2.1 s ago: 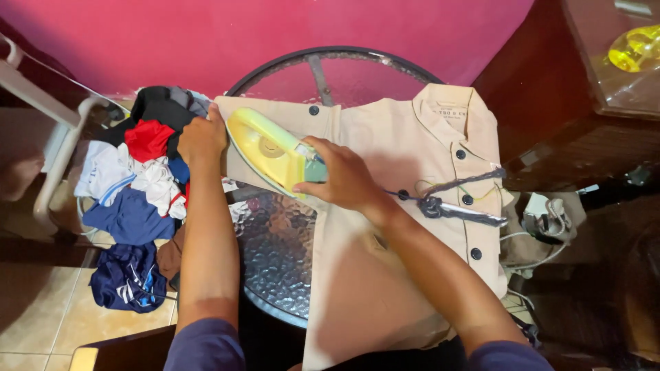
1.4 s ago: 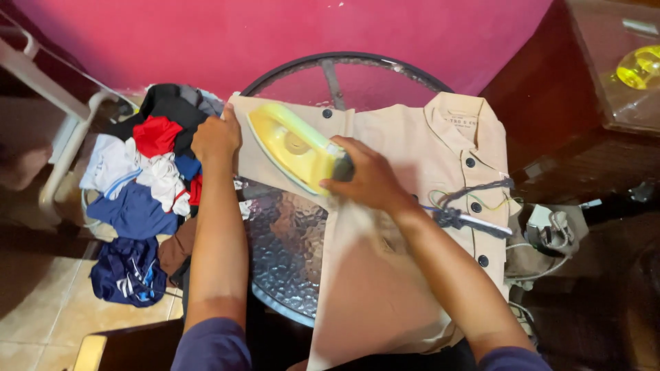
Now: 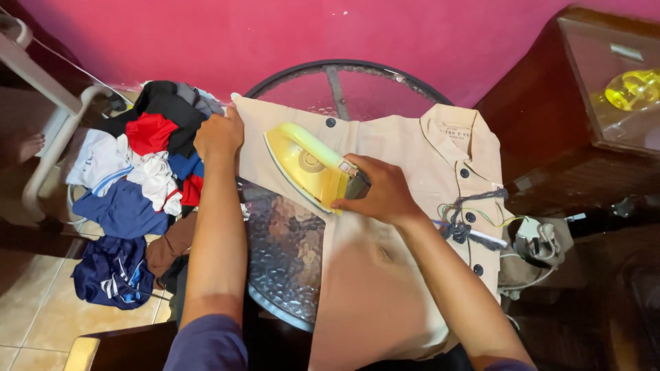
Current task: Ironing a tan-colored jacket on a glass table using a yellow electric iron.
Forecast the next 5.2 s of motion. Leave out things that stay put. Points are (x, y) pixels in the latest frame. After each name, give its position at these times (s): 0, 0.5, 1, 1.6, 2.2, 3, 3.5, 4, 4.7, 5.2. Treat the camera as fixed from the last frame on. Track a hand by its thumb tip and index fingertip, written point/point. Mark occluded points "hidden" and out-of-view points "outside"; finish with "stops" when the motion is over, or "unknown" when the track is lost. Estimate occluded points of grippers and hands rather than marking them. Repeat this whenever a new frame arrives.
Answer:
left hand: (229, 104)/(220, 123) (231, 106)/(220, 125) (230, 105)/(221, 125) (232, 105)/(223, 124) (235, 104)/(225, 123) (236, 103)/(226, 122) (245, 108)/(229, 108) (244, 104)/(228, 119) (238, 105)/(224, 118) (237, 105)/(223, 118)
right hand: (336, 206)/(344, 161) (340, 199)/(349, 154) (339, 203)/(347, 159) (340, 197)/(352, 153) (323, 207)/(339, 163) (328, 207)/(338, 163) (372, 189)/(379, 152) (362, 175)/(367, 153) (346, 179)/(351, 157) (344, 180)/(347, 156)

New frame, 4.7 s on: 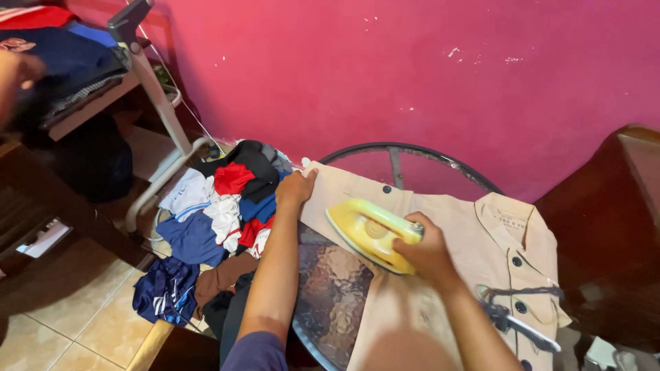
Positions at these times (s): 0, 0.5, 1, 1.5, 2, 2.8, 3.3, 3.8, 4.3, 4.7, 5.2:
right hand: (394, 245)/(401, 226) (392, 245)/(397, 224) (396, 245)/(397, 225) (396, 246)/(397, 227) (404, 247)/(403, 228) (414, 234)/(418, 219) (411, 236)/(417, 222) (407, 231)/(420, 211) (407, 247)/(411, 222) (386, 246)/(397, 217) (394, 240)/(410, 204)

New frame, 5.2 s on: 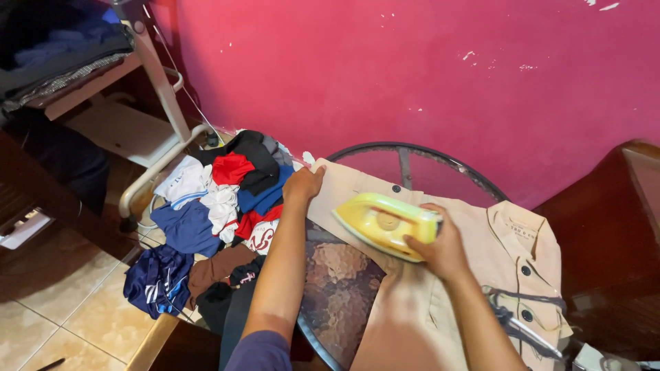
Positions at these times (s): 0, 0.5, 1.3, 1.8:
right hand: (403, 241)/(421, 206) (403, 250)/(412, 215) (395, 247)/(408, 215) (398, 247)/(414, 218)

